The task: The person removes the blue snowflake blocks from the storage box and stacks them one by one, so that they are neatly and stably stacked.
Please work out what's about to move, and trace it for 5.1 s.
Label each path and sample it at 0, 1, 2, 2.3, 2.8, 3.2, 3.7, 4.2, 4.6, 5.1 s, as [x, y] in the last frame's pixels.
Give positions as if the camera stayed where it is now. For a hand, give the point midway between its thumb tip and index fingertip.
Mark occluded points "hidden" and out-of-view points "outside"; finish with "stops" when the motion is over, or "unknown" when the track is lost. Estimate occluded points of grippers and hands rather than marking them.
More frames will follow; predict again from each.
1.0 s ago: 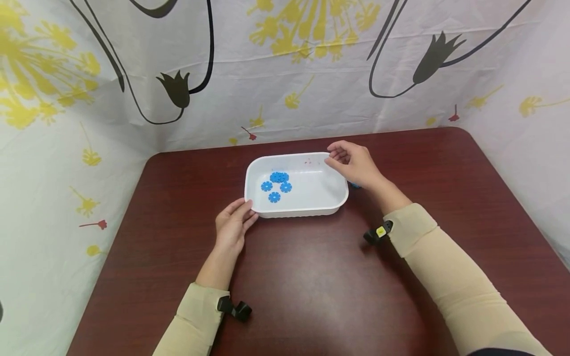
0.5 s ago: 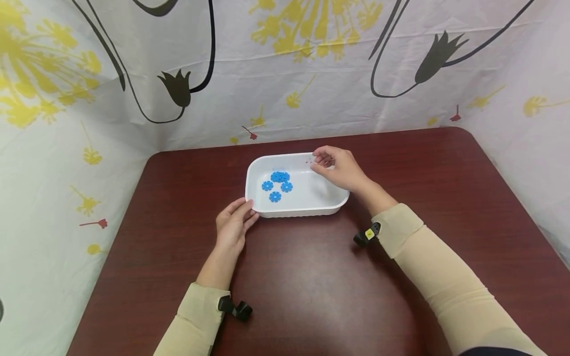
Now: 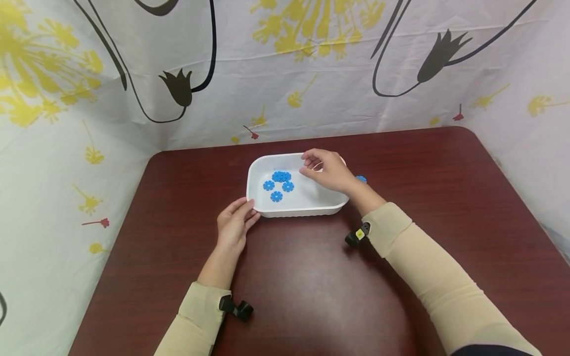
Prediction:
blue snowflake block: [288, 187] [288, 187] [291, 190] [291, 190] [293, 187] [293, 187] [296, 181] [302, 174] [307, 171] [315, 166]
right hand: [306, 165] [292, 177] [296, 193] [296, 191] [297, 189] [297, 189] [301, 183] [306, 176] [311, 173] [319, 168]

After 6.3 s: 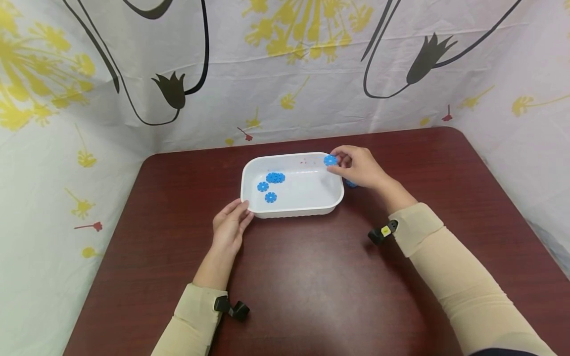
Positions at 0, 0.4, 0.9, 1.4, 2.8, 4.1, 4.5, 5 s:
blue snowflake block: [330, 160] [338, 160] [347, 161] [352, 169] [353, 180] stops
right hand: [335, 163] [342, 162] [352, 164] [357, 170] [359, 181] [349, 158] [332, 157] [315, 163]

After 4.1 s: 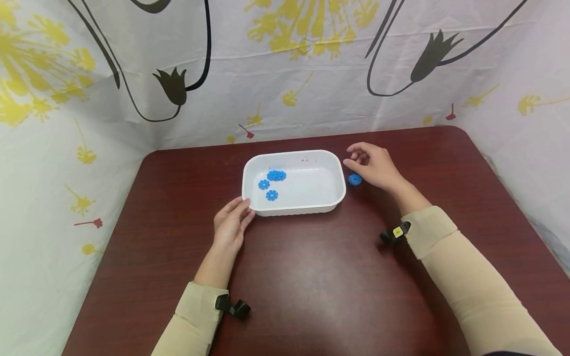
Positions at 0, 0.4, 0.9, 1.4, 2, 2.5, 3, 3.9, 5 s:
blue snowflake block: [272, 195] [272, 195] [272, 195] [272, 195] [272, 195] [272, 195] [272, 195] [286, 189] [291, 186]
right hand: [352, 157] [335, 155] [317, 161] [302, 170] [286, 180] [278, 195] [278, 201] [291, 192] [296, 188]

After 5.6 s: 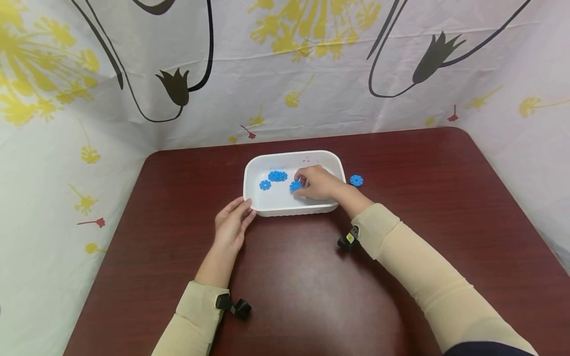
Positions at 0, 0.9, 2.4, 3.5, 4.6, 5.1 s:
blue snowflake block: [296, 186] [300, 178] [338, 161] [357, 172] [358, 179] [356, 180]
right hand: [300, 188] [305, 181] [342, 164] [361, 173] [362, 180] [362, 170]

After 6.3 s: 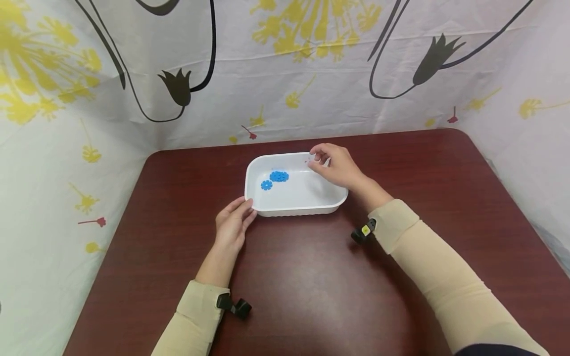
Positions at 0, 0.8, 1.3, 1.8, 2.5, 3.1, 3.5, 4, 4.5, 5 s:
blue snowflake block: [283, 177] [283, 177] [283, 177] [283, 177] [285, 178] [292, 184] [291, 186] [294, 188] [295, 185] [296, 183]
right hand: [315, 159] [297, 173] [294, 180] [291, 185] [292, 186] [297, 184] stops

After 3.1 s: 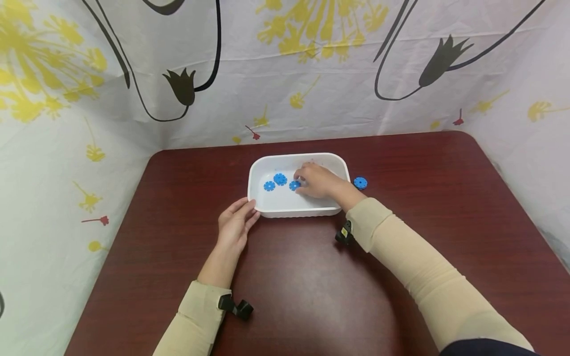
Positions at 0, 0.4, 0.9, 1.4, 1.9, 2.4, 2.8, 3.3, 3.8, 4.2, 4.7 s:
blue snowflake block: [295, 185] [295, 187] [297, 189] [298, 186] [299, 184] [303, 176] [310, 169] [323, 162] [336, 160] [346, 161] [356, 167]
right hand: [300, 185] [300, 189] [302, 190] [302, 187] [303, 186] [308, 178] [315, 172] [328, 165] [342, 164] [352, 164] [361, 168]

